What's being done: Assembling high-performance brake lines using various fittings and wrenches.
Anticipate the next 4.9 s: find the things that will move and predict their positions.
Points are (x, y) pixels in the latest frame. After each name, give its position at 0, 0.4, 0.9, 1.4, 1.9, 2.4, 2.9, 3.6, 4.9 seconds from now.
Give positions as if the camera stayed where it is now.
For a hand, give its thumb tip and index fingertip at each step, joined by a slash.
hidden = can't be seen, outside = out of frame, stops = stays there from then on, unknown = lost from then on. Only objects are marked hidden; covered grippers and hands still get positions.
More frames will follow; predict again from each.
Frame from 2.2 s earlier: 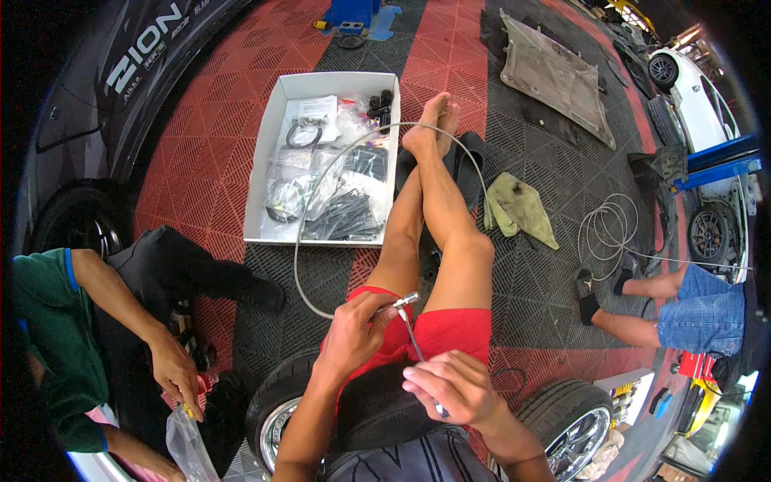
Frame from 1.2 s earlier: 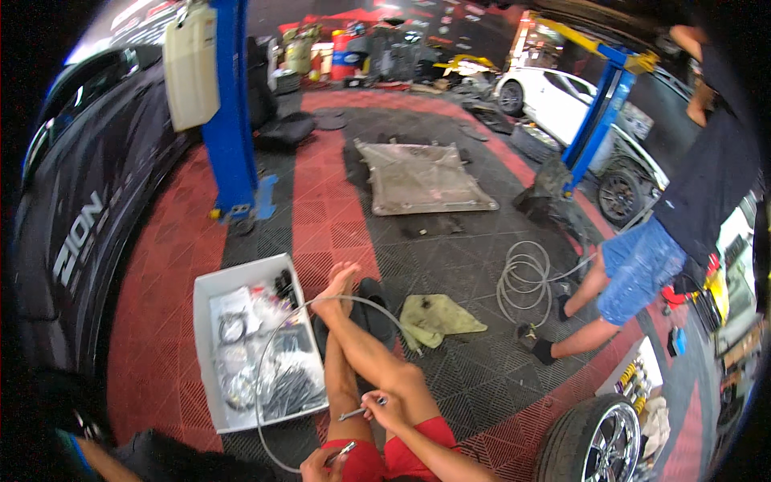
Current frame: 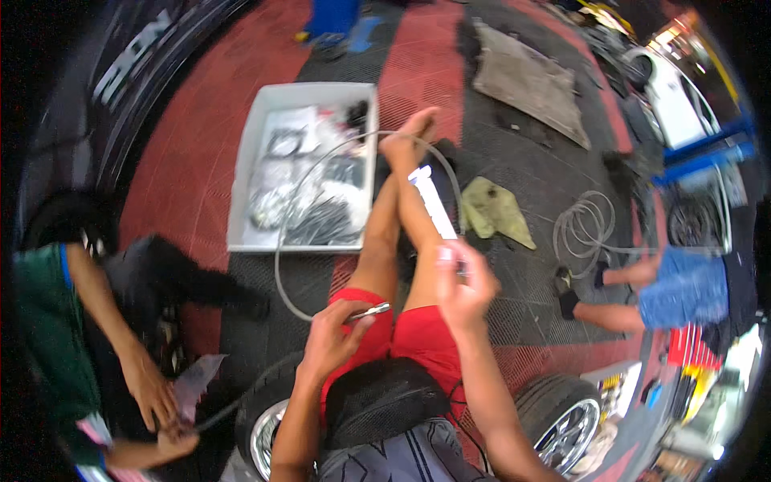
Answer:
braided steel brake line with fitting: (311, 170) (293, 187) (291, 188) (294, 183) (311, 166) (319, 163) (317, 164) (311, 167) hidden
smaller chrome combination wrench: (436, 214) (400, 261) (398, 251) (389, 261) (465, 253) (448, 276) (454, 274) (450, 274) (438, 221)
right hand: (443, 255)/(448, 250) (404, 278)/(406, 282) (401, 276)/(405, 282) (396, 276)/(403, 279) (449, 271)/(448, 280) (456, 292)/(457, 302) (482, 276)/(479, 292) (473, 277)/(477, 289) (443, 240)/(446, 236)

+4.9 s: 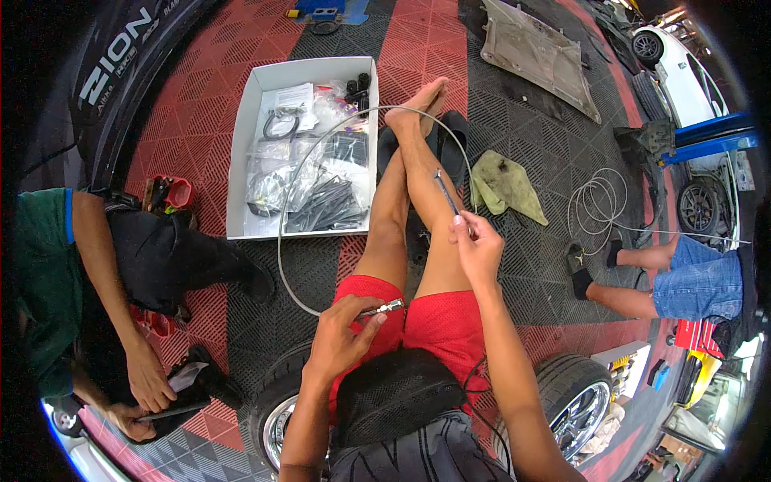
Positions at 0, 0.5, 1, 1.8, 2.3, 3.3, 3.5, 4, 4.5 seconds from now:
smaller chrome combination wrench: (451, 202) (439, 200) (426, 206) (418, 258) (428, 238) (422, 247) (432, 229) (438, 248) (444, 235)
right hand: (456, 223)/(459, 218) (441, 223)/(446, 221) (434, 231)/(438, 229) (429, 252)/(433, 247) (436, 249)/(440, 245) (431, 258)/(435, 255) (441, 249)/(444, 246) (445, 258)/(451, 253) (466, 232)/(473, 219)

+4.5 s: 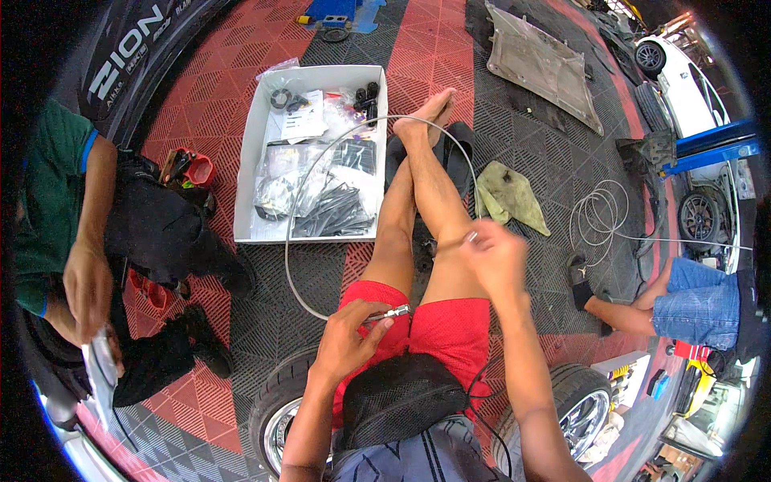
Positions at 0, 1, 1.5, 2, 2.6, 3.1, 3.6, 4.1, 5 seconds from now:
braided steel brake line with fitting: (318, 159) (337, 139) (335, 136) (376, 118) (409, 117) (390, 122) (354, 146) (334, 159) (333, 168)
smaller chrome combination wrench: (452, 243) (585, 203) (446, 187) (431, 208) (442, 293) (430, 269) (430, 269) (419, 266) (445, 301)
larger chrome combination wrench: hidden hidden hidden (718, 272) (718, 272) (718, 272) (549, 340) (440, 256) (456, 315)
left hand: (388, 322)/(387, 309) (389, 318)/(386, 307) (387, 317)/(384, 306) (389, 277)/(387, 269) (436, 293)/(436, 295) (443, 296)/(439, 297) (448, 299)/(446, 291) (444, 316)/(441, 298) (422, 299)/(421, 266)
right hand: (473, 240)/(480, 228) (522, 162)/(566, 143) (460, 229)/(472, 200) (445, 252)/(452, 242) (427, 322)/(430, 317) (555, 405)/(553, 346) (529, 333)/(521, 340) (434, 263)/(406, 269) (446, 323)/(443, 304)

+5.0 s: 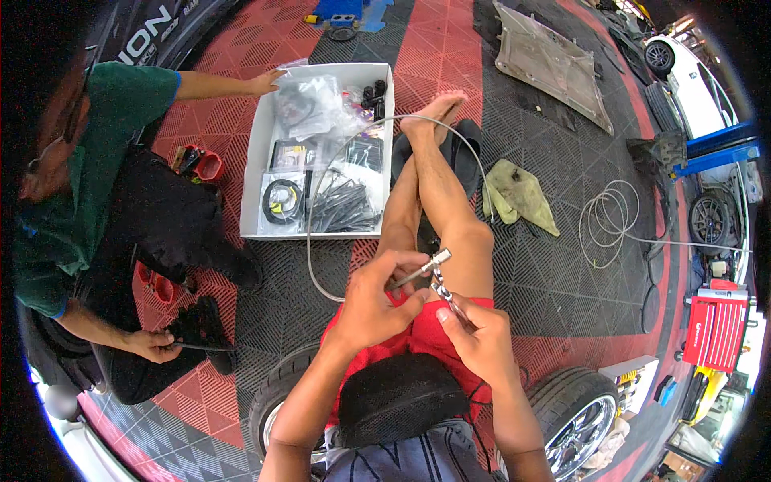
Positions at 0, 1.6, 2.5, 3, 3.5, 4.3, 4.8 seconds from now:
braided steel brake line with fitting: (333, 160) (290, 184) (345, 158) (346, 160) (350, 158) (336, 166) (332, 167)
smaller chrome combination wrench: (447, 296) (483, 293) (430, 335) (424, 331) (446, 328) (418, 343) (414, 348)
larger chrome combination wrench: (458, 312) (495, 282) (454, 322) (429, 401) (452, 360) (475, 308) (461, 315)
left hand: (421, 293)/(421, 259) (464, 299)/(458, 273) (431, 299)/(432, 269) (438, 296)/(431, 268) (444, 300)/(431, 274) (433, 292)/(419, 280) (436, 305)/(412, 291)
right hand: (446, 319)/(443, 299) (477, 313)/(477, 308) (441, 327)/(440, 304) (413, 396)/(421, 352) (452, 352)/(457, 334) (476, 327)/(471, 318) (464, 329)/(463, 314)

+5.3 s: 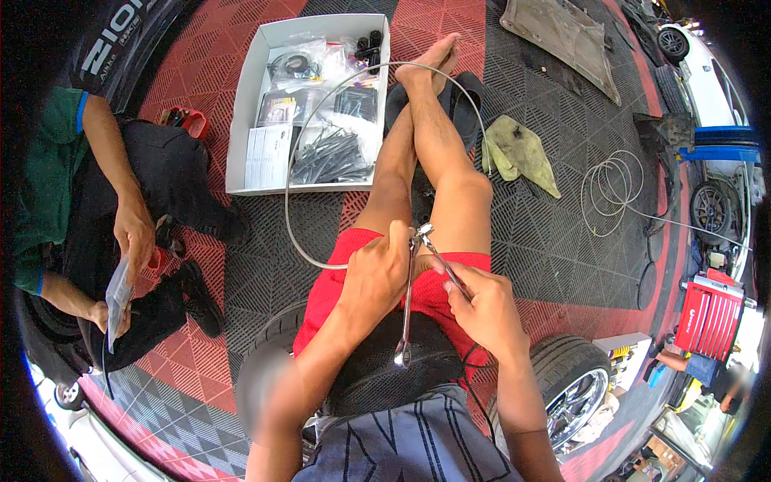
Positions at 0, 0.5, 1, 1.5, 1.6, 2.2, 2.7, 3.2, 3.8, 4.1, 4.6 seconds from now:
braided steel brake line with fitting: (314, 110) (313, 111) (315, 105) (317, 105) (319, 104) (324, 101) (323, 101) (318, 104) (329, 95) (470, 62) (465, 66)
smaller chrome combination wrench: (407, 307) (411, 308) (406, 302) (411, 308) (414, 309) (422, 309) (428, 300) (433, 303) (419, 316) hidden hidden
larger chrome combination wrench: (451, 272) (450, 274) (463, 275) (470, 292) (471, 290) (442, 268) (429, 254) (460, 276) (470, 299) hidden hidden
left hand: (427, 254)/(401, 239) (427, 261)/(404, 246) (433, 264)/(401, 238) (431, 255)/(401, 247) (428, 251)/(402, 248) (414, 250)/(402, 249) (420, 254)/(399, 246) (423, 255)/(400, 248) (416, 266)/(403, 256) (447, 251)/(445, 233) (456, 237)/(460, 215)
right hand: (454, 282)/(448, 258) (452, 287)/(443, 262) (464, 283)/(463, 263) (460, 277)/(449, 290) (461, 277)/(445, 279) (447, 283)/(456, 288) (439, 287)/(448, 283) (444, 261)/(455, 269) (445, 286)/(454, 296) (423, 276)/(425, 274) (394, 314)/(410, 282)

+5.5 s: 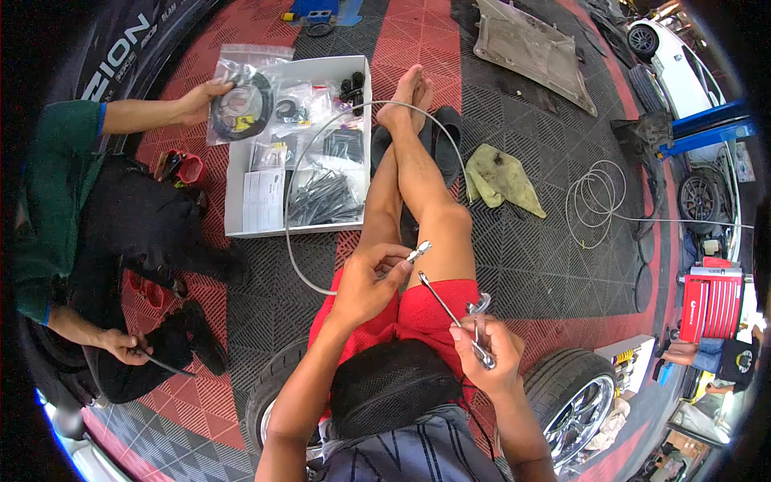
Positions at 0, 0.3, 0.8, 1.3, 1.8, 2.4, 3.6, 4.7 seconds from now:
braided steel brake line with fitting: (308, 145) (307, 144) (269, 177) (268, 189) (266, 194) (294, 161) (275, 168) (281, 167)
smaller chrome combination wrench: (454, 318) (449, 305) (456, 296) (449, 290) (473, 287) (453, 299) (401, 207) (409, 225)
larger chrome combination wrench: (481, 323) (475, 311) (486, 295) (493, 302) (521, 283) (485, 299) (399, 195) (414, 216)
left hand: (406, 264)/(407, 252) (406, 264)/(404, 253) (415, 261)/(414, 248) (417, 254)/(414, 246) (404, 253)/(402, 244) (398, 261)/(397, 241) (428, 278)/(410, 251) (415, 271)/(412, 256)
right hand: (453, 328)/(472, 326) (449, 321)/(468, 317) (455, 304)/(473, 298) (460, 308)/(479, 304) (488, 298)/(499, 297) (457, 316)/(473, 308) (402, 225)/(423, 220) (408, 241)/(428, 239)

